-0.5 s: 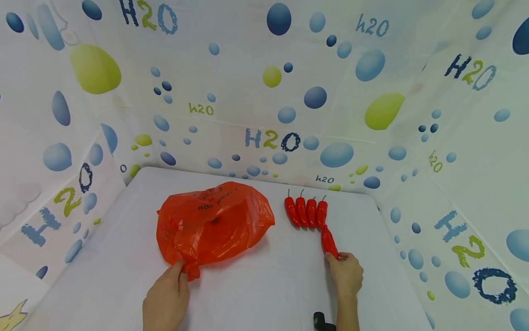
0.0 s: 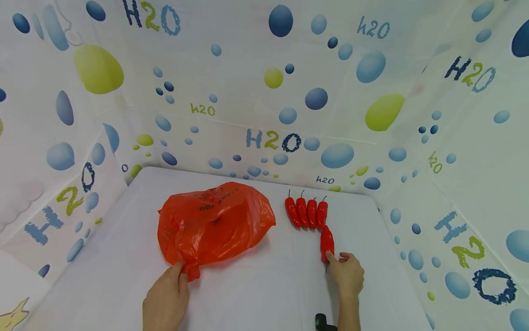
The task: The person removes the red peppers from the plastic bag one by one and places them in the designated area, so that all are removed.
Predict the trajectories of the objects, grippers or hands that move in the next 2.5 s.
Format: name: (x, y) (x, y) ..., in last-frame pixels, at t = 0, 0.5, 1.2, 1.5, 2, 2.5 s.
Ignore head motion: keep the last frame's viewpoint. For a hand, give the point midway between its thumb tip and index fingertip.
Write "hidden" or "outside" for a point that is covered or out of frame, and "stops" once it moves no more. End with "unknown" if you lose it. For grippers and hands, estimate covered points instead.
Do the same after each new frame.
right hand: (330, 254) (323, 243) (288, 224) (267, 221) (238, 221) (222, 224)

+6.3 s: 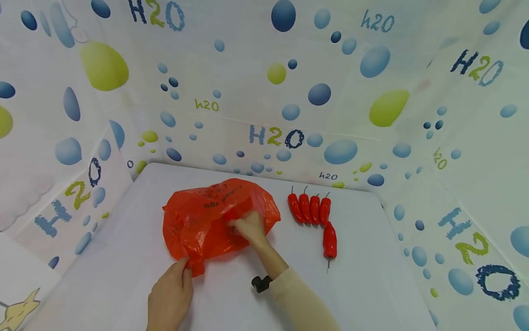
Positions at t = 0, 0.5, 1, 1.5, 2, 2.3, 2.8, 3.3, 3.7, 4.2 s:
red chili pepper: hidden (235, 221) (239, 223) (243, 223) (248, 223) (251, 224) (257, 226) (264, 226) (273, 224) (286, 225)
right hand: (225, 222) (229, 223) (236, 227) (240, 233) (245, 237) (249, 239) (255, 241) (261, 242) (270, 240) (283, 240)

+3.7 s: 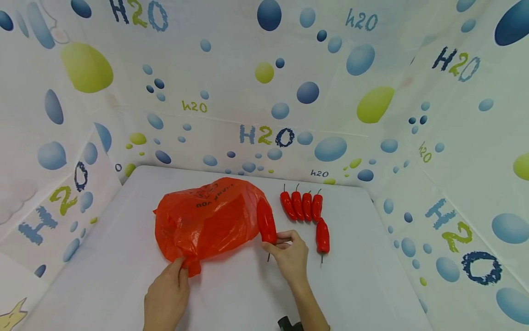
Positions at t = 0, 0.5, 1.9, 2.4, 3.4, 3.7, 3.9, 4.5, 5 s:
red chili pepper: (266, 222) (279, 224) (302, 231) (310, 235) stops
right hand: (264, 239) (276, 238) (297, 245) (305, 248) (309, 248) (311, 248) (313, 247) (308, 238) (284, 228)

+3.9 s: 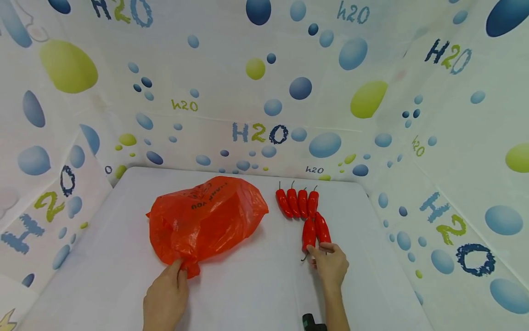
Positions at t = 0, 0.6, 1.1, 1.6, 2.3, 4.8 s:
left hand: (179, 266) (177, 266) (171, 266) (168, 262) (164, 259) (156, 262)
right hand: (309, 245) (304, 235) (279, 227) (252, 226) (216, 225) unknown

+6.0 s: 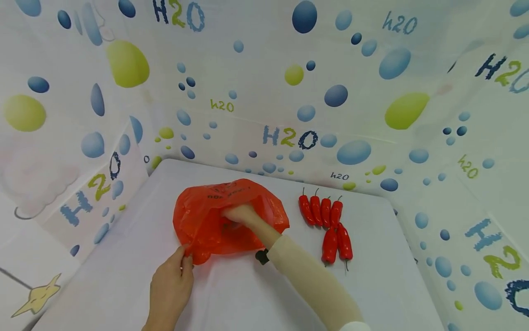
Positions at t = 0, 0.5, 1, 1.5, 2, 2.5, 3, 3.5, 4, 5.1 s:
red chili pepper: hidden (231, 217) (241, 220) (247, 225) (257, 225) (266, 226) (275, 230) (292, 230) (298, 234) (315, 240)
right hand: (213, 209) (223, 215) (236, 220) (243, 227) (251, 227) (260, 228) (269, 233) (285, 232) (292, 236) (308, 243)

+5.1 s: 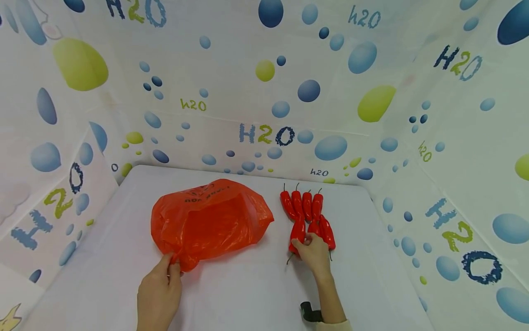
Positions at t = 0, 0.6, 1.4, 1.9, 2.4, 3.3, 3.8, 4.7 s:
right hand: (291, 238) (292, 242) (293, 241) (297, 237) (289, 226) (240, 213) (219, 211) (193, 221)

